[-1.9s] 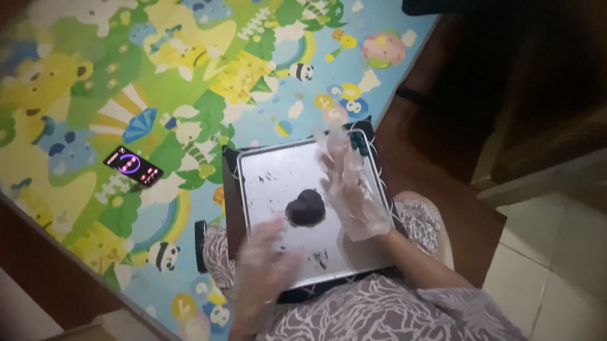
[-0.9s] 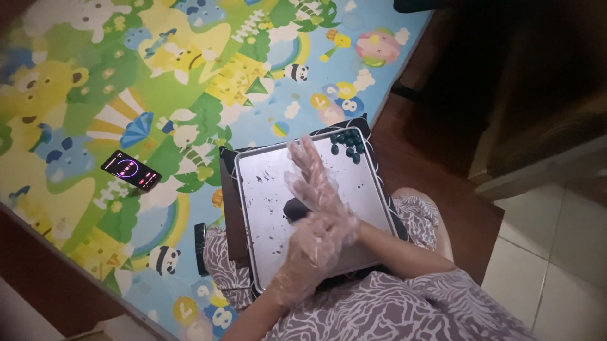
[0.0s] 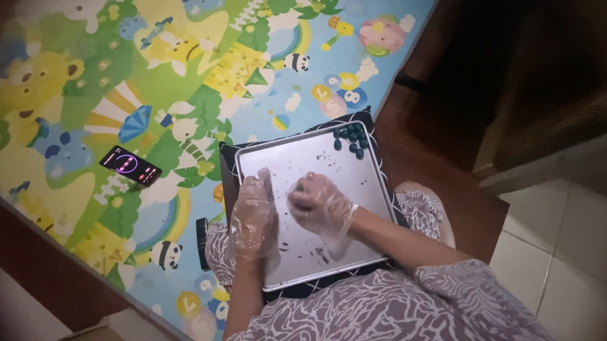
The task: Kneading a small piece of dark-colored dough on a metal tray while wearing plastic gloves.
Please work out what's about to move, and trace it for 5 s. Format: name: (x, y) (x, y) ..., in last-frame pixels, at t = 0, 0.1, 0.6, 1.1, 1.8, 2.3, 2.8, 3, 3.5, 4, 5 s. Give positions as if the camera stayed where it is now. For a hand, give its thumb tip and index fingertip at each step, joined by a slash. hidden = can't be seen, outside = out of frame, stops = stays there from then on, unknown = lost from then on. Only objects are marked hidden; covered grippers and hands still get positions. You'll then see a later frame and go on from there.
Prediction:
lump of dark dough: (303, 201) (311, 192) (300, 206) (302, 205) (298, 211) (301, 209) (311, 205) (304, 210) (304, 206) (302, 208) (320, 186)
left hand: (269, 187)/(263, 183) (268, 186)/(268, 187) (270, 183)/(266, 184) (274, 177)/(270, 183) (266, 188)/(275, 197) (271, 185)/(274, 193) (273, 183)/(269, 190) (271, 184)/(266, 189) (272, 179)/(267, 180) (273, 177)/(266, 194) (267, 170)/(265, 184)
right hand: (292, 209)/(297, 204) (298, 197)/(297, 192) (296, 215)/(286, 193) (310, 216)/(299, 203) (288, 236)/(274, 198) (295, 224)/(293, 216) (309, 199)/(295, 188) (306, 218)/(287, 196) (303, 224)/(297, 216) (303, 202)/(309, 211) (311, 190)/(303, 182)

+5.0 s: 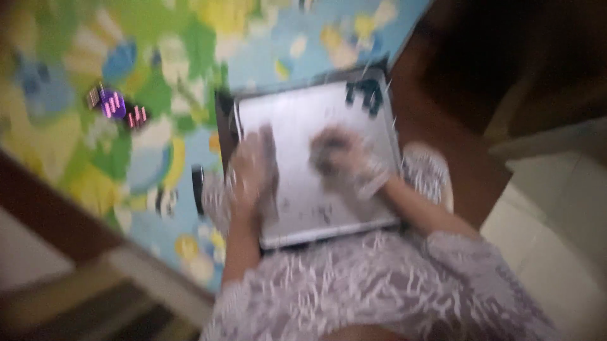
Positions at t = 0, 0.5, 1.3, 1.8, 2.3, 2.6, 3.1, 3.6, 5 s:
lump of dark dough: (327, 152) (304, 168) (305, 165) (304, 168) (303, 172) (328, 143) (302, 170) (301, 168) (310, 170)
left hand: (270, 132)/(267, 147) (258, 154)/(253, 140) (265, 142)/(267, 141) (271, 139)/(273, 134) (266, 133)/(270, 135) (265, 135)/(268, 137) (266, 134)/(266, 140) (267, 135)/(268, 141) (269, 136)/(271, 136)
right hand: (318, 156)/(309, 147) (308, 171)/(291, 147) (310, 176)/(313, 180) (303, 199)/(284, 151) (300, 185)/(299, 171) (316, 157)/(309, 136) (303, 180)/(290, 157) (309, 176)/(306, 173) (300, 190)/(290, 172)

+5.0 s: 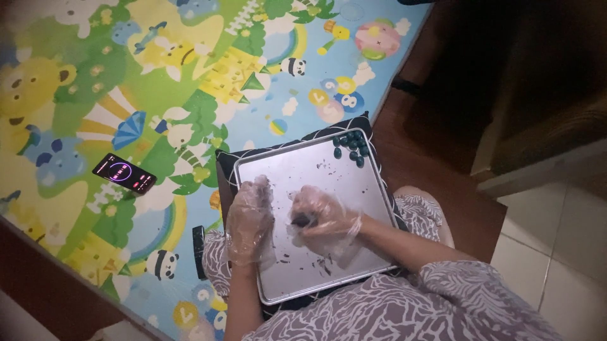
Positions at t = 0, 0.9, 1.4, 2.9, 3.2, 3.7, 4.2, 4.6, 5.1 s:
lump of dark dough: (304, 218) (300, 218) (297, 216) (305, 216) (300, 218) (297, 212) (299, 220) (291, 218) (296, 220)
right hand: (296, 239)/(285, 222) (307, 219)/(304, 224) (295, 217)/(298, 226) (313, 237)/(289, 212) (303, 232)/(288, 209) (301, 223)/(303, 226) (297, 227)/(292, 208) (284, 243)/(273, 206) (292, 235)/(277, 211)

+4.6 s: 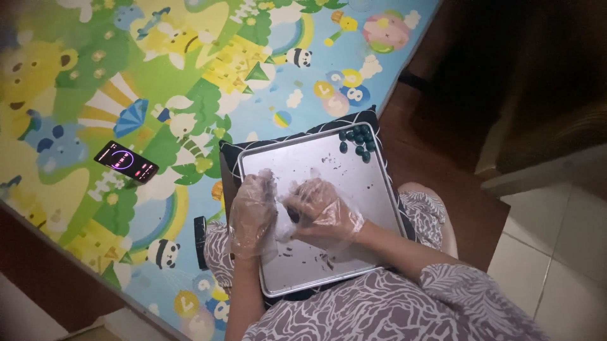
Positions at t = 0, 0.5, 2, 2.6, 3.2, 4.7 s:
lump of dark dough: (296, 211) (301, 212) (301, 204) (306, 208) (306, 208) (319, 218)
left hand: (268, 183)/(271, 180) (270, 185)/(273, 174) (269, 185)/(271, 182) (355, 238)/(344, 216) (346, 233)/(340, 227) (273, 175)/(271, 183)
right hand: (289, 236)/(278, 199) (297, 228)/(282, 204) (308, 238)/(282, 215) (331, 192)/(334, 140) (299, 189)/(334, 129) (317, 226)/(307, 212)

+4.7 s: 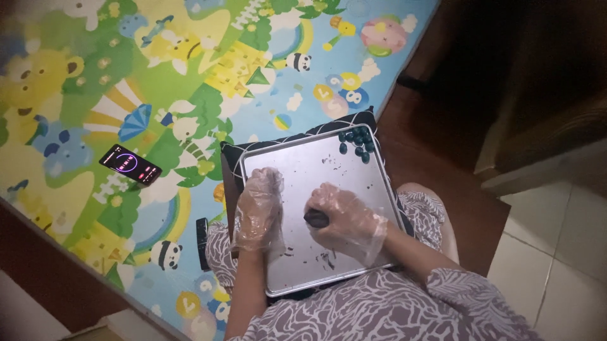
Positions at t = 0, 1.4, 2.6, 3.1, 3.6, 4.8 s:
lump of dark dough: (317, 217) (304, 208) (327, 190) (316, 197) (314, 193) (308, 197)
left hand: (272, 176)/(271, 184) (273, 175)/(270, 184) (274, 169)/(269, 176) (257, 181)/(259, 171) (272, 182)/(270, 182) (273, 177)/(273, 178)
right hand: (315, 224)/(306, 211) (309, 212)/(312, 213) (315, 197)/(311, 170) (318, 193)/(315, 176) (350, 214)/(330, 194) (300, 211)/(299, 200)

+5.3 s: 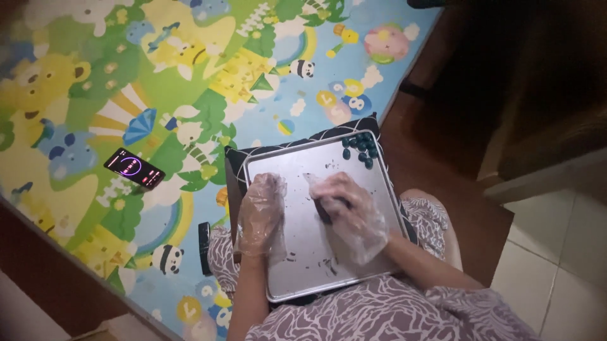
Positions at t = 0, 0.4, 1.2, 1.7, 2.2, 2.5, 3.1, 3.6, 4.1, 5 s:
lump of dark dough: (327, 206) (310, 204) (307, 205) (304, 212) (303, 212) (323, 198) (308, 219) (304, 213) (304, 225) (321, 208)
right hand: (326, 201)/(314, 190) (306, 223)/(291, 198) (312, 218)/(315, 216) (299, 238)/(296, 197) (302, 220)/(299, 212) (318, 208)/(313, 182) (320, 213)/(301, 204) (295, 232)/(288, 229) (290, 223)/(283, 207) (306, 216)/(302, 206)

